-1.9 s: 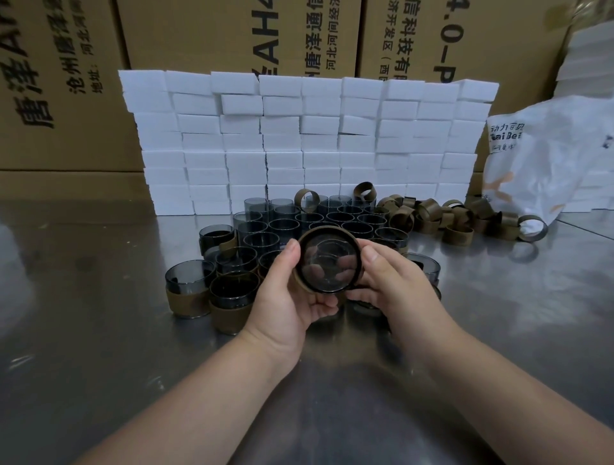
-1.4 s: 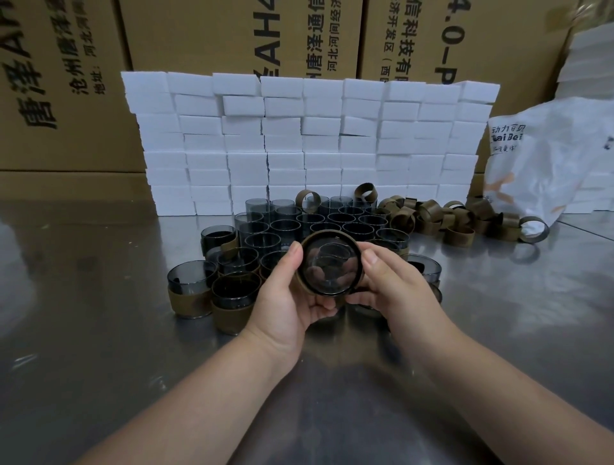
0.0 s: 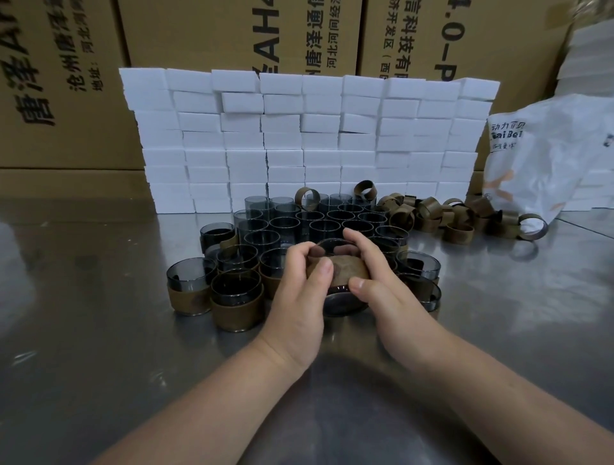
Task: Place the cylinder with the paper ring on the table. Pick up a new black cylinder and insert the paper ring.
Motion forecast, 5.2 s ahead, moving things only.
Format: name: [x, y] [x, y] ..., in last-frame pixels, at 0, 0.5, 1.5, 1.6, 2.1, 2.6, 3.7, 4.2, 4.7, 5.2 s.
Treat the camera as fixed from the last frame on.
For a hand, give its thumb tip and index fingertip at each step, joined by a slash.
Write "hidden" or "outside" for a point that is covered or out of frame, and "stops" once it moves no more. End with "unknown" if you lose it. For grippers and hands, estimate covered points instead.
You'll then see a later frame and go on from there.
smoky black glass cylinder: [338, 277] [341, 283] [339, 282] [339, 280] [338, 298] [338, 298] [328, 318] [328, 313] [312, 194] [297, 248]
brown paper ring: [338, 272] [342, 277] [341, 278] [339, 278] [338, 310] [338, 310] [327, 331] [326, 324] [307, 200] [303, 226]
left hand: [334, 264]/[334, 248] [335, 259]/[327, 265] [324, 264]/[323, 274] [316, 262]/[324, 269] [298, 256]/[309, 235] [332, 279]/[339, 284] [282, 250]/[304, 291] [282, 255]/[310, 296] [296, 254]/[309, 302] [301, 256]/[311, 298]
right hand: [344, 283]/[333, 229] [355, 289]/[331, 246] [348, 292]/[328, 250] [338, 293]/[326, 247] [342, 270]/[352, 263] [348, 268]/[342, 270] [344, 313]/[316, 311] [331, 307]/[320, 307] [318, 190]/[325, 200] [297, 243]/[304, 247]

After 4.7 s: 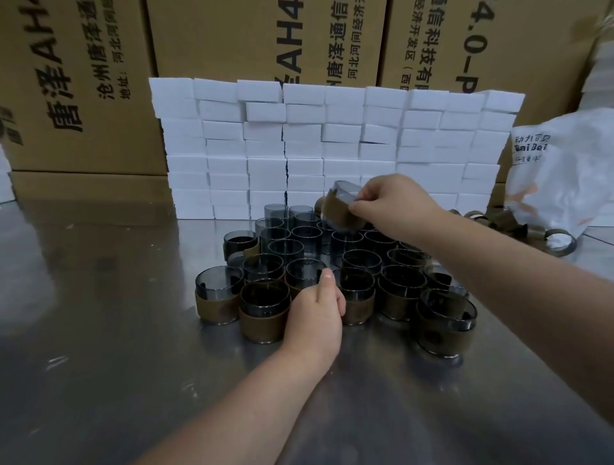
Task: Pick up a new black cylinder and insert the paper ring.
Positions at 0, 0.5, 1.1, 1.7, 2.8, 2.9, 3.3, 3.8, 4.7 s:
smoky black glass cylinder: [344, 206] [323, 259] stops
brown paper ring: [340, 212] [333, 238] [326, 264] stops
brown paper ring: hidden hidden hidden [421, 228] [383, 212] [382, 214] [375, 201] [355, 223] [375, 202]
left hand: [325, 266]/[339, 316] [329, 268]/[340, 311] [345, 274]/[341, 319] [351, 279]/[347, 323] [348, 276]/[343, 319] stops
right hand: [348, 202]/[354, 212] [321, 254]/[328, 257] [442, 220]/[435, 199] [419, 235]/[419, 222] [391, 210]/[392, 225] [392, 209]/[393, 225] [382, 196]/[383, 217] [361, 217]/[363, 227] [378, 201]/[373, 217]

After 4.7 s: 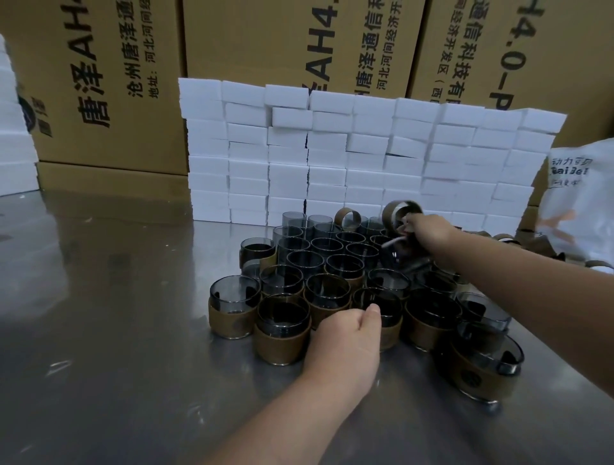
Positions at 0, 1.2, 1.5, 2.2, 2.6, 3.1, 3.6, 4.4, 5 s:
smoky black glass cylinder: [404, 253] [405, 301] [405, 301] [426, 295] [460, 303] [432, 300] [441, 285] [434, 305] [411, 308]
brown paper ring: [402, 218] [444, 336] [461, 317] [436, 323] [438, 316] [409, 301] [415, 296] [406, 301] [385, 298]
left hand: [371, 297]/[368, 345] [401, 311]/[353, 253] [396, 317]/[355, 253] [405, 319]/[362, 254] [483, 360]/[402, 255] [389, 305]/[373, 258] [394, 307]/[393, 256] [387, 297]/[375, 259] [357, 284]/[358, 273]
right hand: [406, 217]/[399, 233] [451, 332]/[425, 283] [462, 327]/[464, 305] [435, 306]/[415, 266] [441, 299]/[417, 267] [409, 337]/[414, 264] [416, 333]/[423, 267] [414, 323]/[411, 274] [413, 324]/[409, 265]

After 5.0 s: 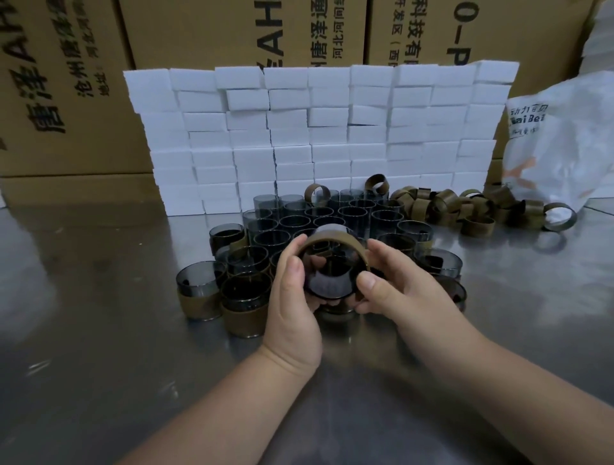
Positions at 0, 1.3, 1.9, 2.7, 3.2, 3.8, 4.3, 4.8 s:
smoky black glass cylinder: [333, 263] [337, 276] [340, 275] [353, 291] [364, 313] [366, 316] [366, 319] [366, 326]
brown paper ring: [334, 261] [337, 270] [340, 268] [354, 291] [367, 314] [368, 314] [366, 317] [367, 334]
left hand: [299, 251]/[314, 243] [293, 250]/[335, 247] [304, 253]/[332, 249] [344, 292]/[353, 258] [358, 294]/[351, 297] [356, 280]/[349, 304] [349, 271]/[342, 308] [338, 274]/[365, 302]
right hand: [351, 279]/[357, 228] [360, 265]/[329, 259] [365, 261]/[332, 253] [350, 298]/[342, 252] [366, 274]/[365, 296] [368, 271]/[362, 305] [369, 270]/[360, 311] [364, 274]/[362, 311]

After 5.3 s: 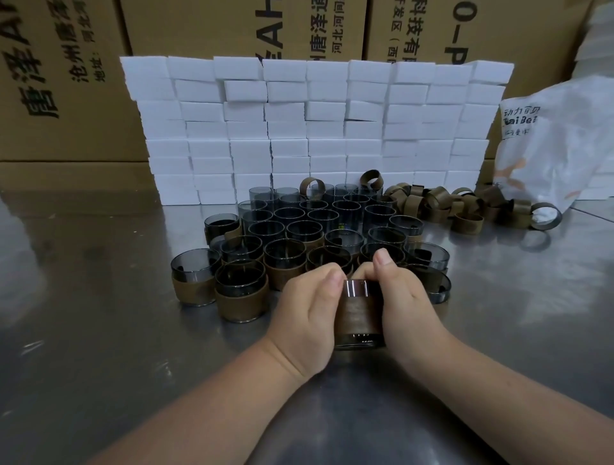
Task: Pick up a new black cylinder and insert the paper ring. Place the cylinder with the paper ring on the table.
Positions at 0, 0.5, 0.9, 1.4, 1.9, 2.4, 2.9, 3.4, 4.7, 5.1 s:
smoky black glass cylinder: [358, 312] [354, 316] [353, 319] [348, 314] [353, 314] [349, 303] [349, 300] [350, 255] [350, 225] [350, 225]
brown paper ring: [358, 315] [355, 322] [354, 324] [349, 318] [351, 320] [347, 314] [345, 315] [347, 264] hidden hidden
left hand: [343, 266]/[340, 305] [342, 260]/[359, 305] [337, 253]/[349, 296] [330, 256]/[333, 308] [321, 250]/[331, 288] [321, 256]/[343, 281] [323, 262]/[330, 258] [314, 254]/[323, 244] [321, 257]/[336, 256] [324, 260]/[339, 268]
right hand: [367, 249]/[351, 304] [364, 253]/[360, 311] [361, 253]/[359, 311] [357, 248]/[346, 305] [357, 263]/[351, 294] [342, 264]/[337, 279] [333, 279]/[327, 264] [357, 254]/[353, 258] [423, 206]/[413, 214] [415, 199]/[409, 184]

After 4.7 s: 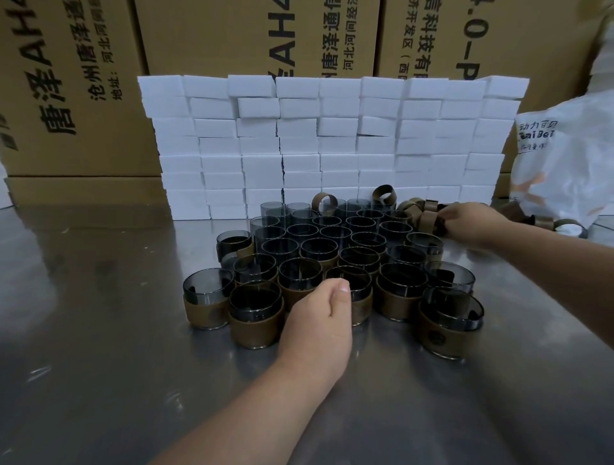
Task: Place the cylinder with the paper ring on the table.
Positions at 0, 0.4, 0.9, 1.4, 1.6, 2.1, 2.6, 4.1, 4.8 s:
smoky black glass cylinder: [394, 234] [394, 234] [394, 234] [394, 234] [394, 234] [394, 234] hidden [422, 213] [408, 262]
brown paper ring: hidden hidden hidden [424, 214] [423, 217] [433, 214] [350, 257] [355, 285] [373, 301]
left hand: [340, 280]/[355, 277] [345, 284]/[359, 292] [344, 285]/[357, 287] [343, 284]/[355, 282] [345, 282]/[356, 288] [349, 283]/[356, 288] [387, 299]/[330, 229] [338, 275]/[349, 251] [348, 285]/[359, 254]
right hand: [442, 223]/[430, 231] [431, 216]/[424, 200] [415, 234]/[426, 200] [421, 231]/[428, 224] [441, 227]/[435, 223] [441, 202]/[440, 202] [343, 225]/[327, 223] [469, 193]/[446, 223] [444, 233]/[428, 237]

